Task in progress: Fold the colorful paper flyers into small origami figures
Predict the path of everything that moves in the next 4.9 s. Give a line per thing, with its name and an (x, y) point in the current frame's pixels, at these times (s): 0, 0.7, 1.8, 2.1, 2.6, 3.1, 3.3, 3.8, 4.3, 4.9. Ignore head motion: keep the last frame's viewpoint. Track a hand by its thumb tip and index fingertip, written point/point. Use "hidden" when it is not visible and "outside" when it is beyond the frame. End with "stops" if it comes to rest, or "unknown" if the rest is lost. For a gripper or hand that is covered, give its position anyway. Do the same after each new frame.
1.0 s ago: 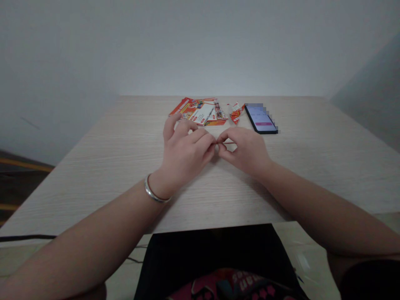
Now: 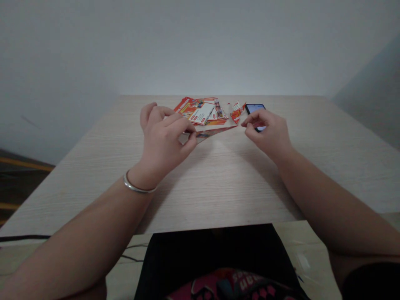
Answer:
orange, white and blue flyer folded into a triangle: (212, 133) (213, 143) (219, 142) (209, 152) (209, 154) (212, 150) (212, 149) (213, 150) (212, 154) (214, 151)
left hand: (194, 131)/(193, 136) (207, 142)/(205, 145) (179, 137)/(180, 140) (194, 143)/(195, 136) (201, 162)/(197, 135) (204, 152)/(208, 137) (203, 146)/(209, 132) (199, 144)/(205, 133) (208, 149)/(213, 148) (208, 151)/(206, 148)
right hand: (246, 127)/(243, 125) (220, 144)/(217, 147) (247, 140)/(244, 142) (235, 151)/(233, 153) (231, 152)/(228, 149) (225, 157)/(221, 143) (226, 157)/(221, 141) (227, 154)/(225, 145) (224, 149)/(220, 148) (223, 152)/(213, 134)

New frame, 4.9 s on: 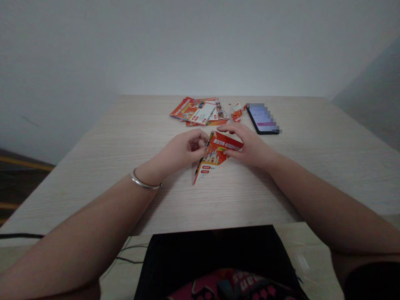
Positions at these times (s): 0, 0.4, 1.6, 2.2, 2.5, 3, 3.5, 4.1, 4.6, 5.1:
orange, white and blue flyer folded into a triangle: (216, 151) (216, 144) (208, 148) (209, 150) (209, 150) (212, 141) (214, 142) (216, 150) (216, 150) (211, 150)
left hand: (209, 151)/(208, 149) (204, 148)/(207, 137) (193, 151)/(200, 139) (193, 140)/(196, 136) (196, 149)/(198, 127) (203, 142)/(210, 144) (210, 147)/(210, 141) (215, 152)/(214, 151) (210, 140)/(209, 150) (203, 138)/(206, 142)
right hand: (224, 152)/(215, 134) (224, 149)/(212, 127) (230, 159)/(222, 152) (223, 158)/(211, 157) (223, 164)/(211, 160) (222, 142)/(218, 141) (217, 144)/(224, 136) (212, 145)/(222, 147) (219, 139)/(222, 138) (221, 145)/(218, 140)

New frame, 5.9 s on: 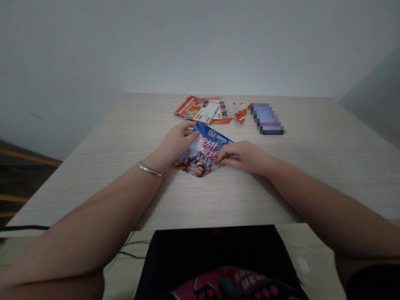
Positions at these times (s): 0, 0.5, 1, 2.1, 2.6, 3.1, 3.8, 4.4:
orange, white and blue flyer folded into a triangle: (204, 150) (212, 148) (214, 150) (216, 151) (221, 156) (223, 161) (225, 158) (229, 154)
left hand: (198, 134)/(203, 128) (211, 127)/(215, 140) (215, 136)/(216, 144) (215, 137)/(215, 144) (217, 141)/(212, 150) (217, 145)/(214, 153) (216, 155)/(220, 145) (222, 175)/(228, 164)
right hand: (220, 163)/(217, 165) (220, 142)/(221, 143) (221, 140)/(219, 134) (218, 139)/(221, 140) (219, 140)/(223, 140) (217, 139)/(219, 142) (223, 141)/(226, 144) (226, 139)/(227, 141)

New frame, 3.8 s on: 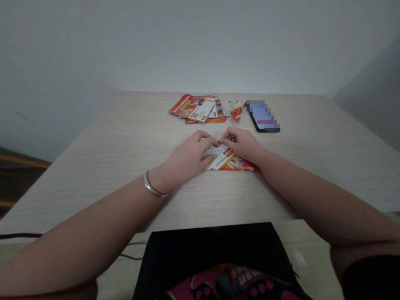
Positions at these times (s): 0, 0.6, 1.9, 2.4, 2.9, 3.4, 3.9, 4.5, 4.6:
orange, white and blue flyer folded into a triangle: (223, 158) (227, 154) (224, 147) stops
left hand: (214, 155)/(218, 145) (221, 176)/(226, 164) (221, 169)/(211, 160) (219, 172)/(215, 156) (220, 171)/(206, 158) (218, 172)/(210, 152) (224, 174)/(220, 153) (220, 171)/(222, 161) (219, 170)/(222, 160)
right hand: (221, 141)/(224, 143) (224, 139)/(225, 141) (227, 131)/(228, 134) (227, 131)/(228, 134) (227, 132)/(228, 134) (227, 130)/(228, 133) (227, 131)/(228, 133) (226, 151)/(227, 132) (228, 155)/(227, 135)

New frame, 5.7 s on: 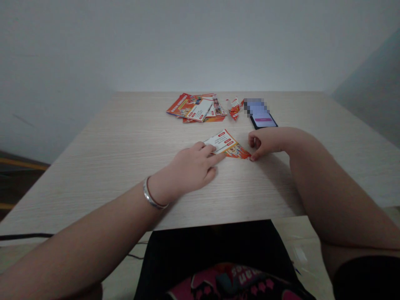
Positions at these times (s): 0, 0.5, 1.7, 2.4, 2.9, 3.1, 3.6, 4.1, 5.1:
orange, white and blue flyer folded into a triangle: (223, 145) (221, 144) (225, 143) (228, 142) (223, 135) (221, 135) (216, 131) (224, 133) (223, 126)
left hand: (216, 167)/(224, 155) (217, 168)/(224, 155) (204, 149)/(196, 140) (212, 154)/(209, 143) (208, 145)/(211, 138) (210, 145)/(209, 122) (206, 137)/(205, 121) (221, 135)/(217, 135) (200, 126)/(202, 126)
right hand: (251, 161)/(252, 151) (242, 155)/(246, 152) (232, 156)/(233, 138) (233, 156)/(233, 137) (235, 136)/(234, 133) (232, 135)/(228, 116) (227, 137)/(226, 139) (228, 133)/(227, 136) (246, 125)/(243, 125)

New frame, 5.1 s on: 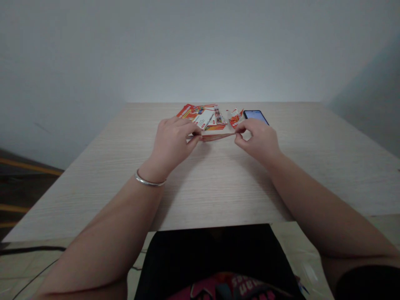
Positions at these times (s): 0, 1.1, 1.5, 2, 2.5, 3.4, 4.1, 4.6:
orange, white and blue flyer folded into a triangle: (217, 136) (215, 141) (214, 140) (214, 140) (214, 143) (221, 134) (219, 149) (217, 148)
left hand: (197, 136)/(199, 136) (211, 143)/(210, 144) (204, 143)/(203, 145) (191, 142)/(192, 144) (201, 136)/(203, 142) (206, 136)/(206, 140) (214, 154)/(219, 151) (213, 154)/(216, 152)
right hand: (238, 135)/(235, 135) (218, 142)/(218, 144) (223, 143)/(223, 145) (232, 143)/(231, 143) (228, 146)/(227, 148) (234, 135)/(230, 130) (223, 148)/(218, 144) (225, 145)/(229, 142)

